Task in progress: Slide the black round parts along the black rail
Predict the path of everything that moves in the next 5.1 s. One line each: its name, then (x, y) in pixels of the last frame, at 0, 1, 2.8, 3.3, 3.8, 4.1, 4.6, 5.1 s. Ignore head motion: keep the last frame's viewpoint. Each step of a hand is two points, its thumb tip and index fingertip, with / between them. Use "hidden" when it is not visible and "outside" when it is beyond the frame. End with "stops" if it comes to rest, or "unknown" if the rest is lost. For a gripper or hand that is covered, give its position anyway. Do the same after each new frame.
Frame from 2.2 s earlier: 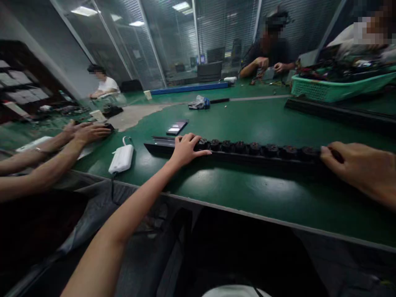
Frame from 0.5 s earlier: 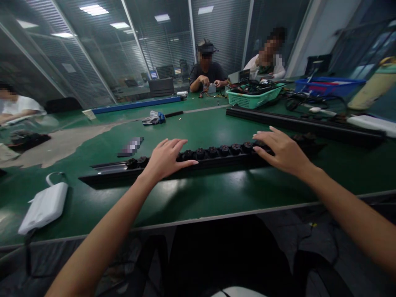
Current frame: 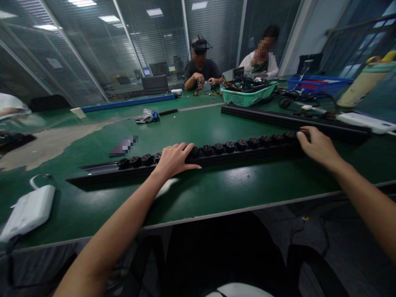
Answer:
black round part: (304, 134) (301, 132) hidden (314, 130) (327, 134) (327, 135) (326, 133) hidden
left hand: (202, 168)/(194, 147) (203, 164)/(194, 148) (194, 159)/(184, 145) stops

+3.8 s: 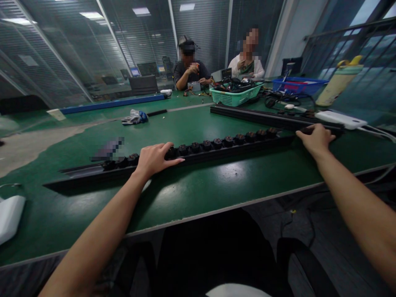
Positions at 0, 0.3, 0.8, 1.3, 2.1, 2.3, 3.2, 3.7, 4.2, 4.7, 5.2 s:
black round part: (272, 131) (272, 131) (272, 131) (272, 131) (273, 132) (273, 132) (273, 133) (274, 133) (275, 131) (277, 130) (280, 130)
right hand: (297, 132)/(305, 131) (298, 134)/(305, 133) (295, 133)/(304, 131) (313, 118)/(322, 116) (266, 131)/(266, 133) (266, 131)/(266, 133) (266, 133)/(267, 131) (267, 134)/(271, 131) (267, 134)/(270, 132) (268, 133)/(273, 130) unknown

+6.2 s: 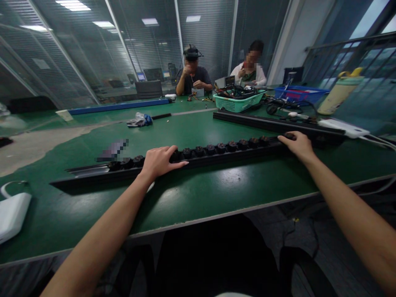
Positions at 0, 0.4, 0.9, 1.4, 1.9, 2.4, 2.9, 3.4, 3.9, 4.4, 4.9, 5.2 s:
black round part: (289, 136) (292, 135) (295, 135) (300, 134) (310, 138) (312, 134) hidden hidden hidden hidden hidden hidden
black round part: (264, 140) (264, 140) (264, 140) (264, 140) (264, 140) (264, 140) (267, 141) (269, 140) (270, 139) (271, 139) (275, 139) (276, 138)
right hand: (279, 137)/(285, 135) (282, 137)/(286, 133) (285, 136)/(290, 133) (291, 136)/(296, 133) (301, 140)/(308, 138) (308, 129)/(310, 128) (259, 143)/(262, 142) (262, 142)/(264, 139) (263, 141)/(266, 138) (265, 141)/(268, 137) (267, 140)/(271, 136) (269, 140)/(273, 136)

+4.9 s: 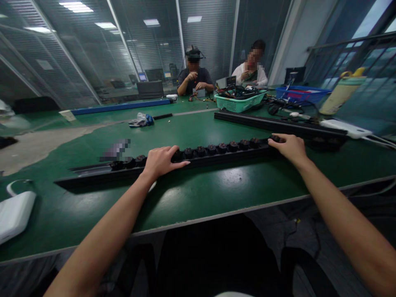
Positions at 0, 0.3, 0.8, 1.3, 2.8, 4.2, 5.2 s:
black round part: (276, 139) (278, 138) (279, 138) (280, 138) (285, 137) (292, 137) (300, 135)

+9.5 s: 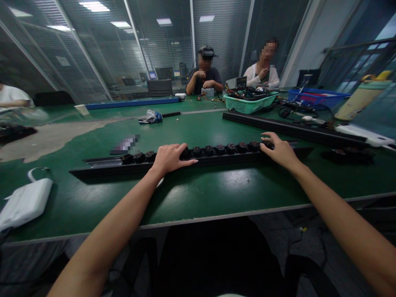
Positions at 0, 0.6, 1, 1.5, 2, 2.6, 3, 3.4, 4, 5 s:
black round part: (268, 144) (268, 144) (269, 144) (272, 145) (274, 145) (277, 144) (280, 144) (280, 144) (281, 142) (289, 141)
right hand: (261, 145)/(262, 135) (262, 146)/(262, 143) (264, 147)/(265, 139) (265, 146)/(265, 141) (267, 145)/(266, 139) (270, 144)/(268, 138) (272, 144)/(271, 138) (273, 143)/(272, 137) (273, 142)/(273, 137) (279, 142)/(285, 142)

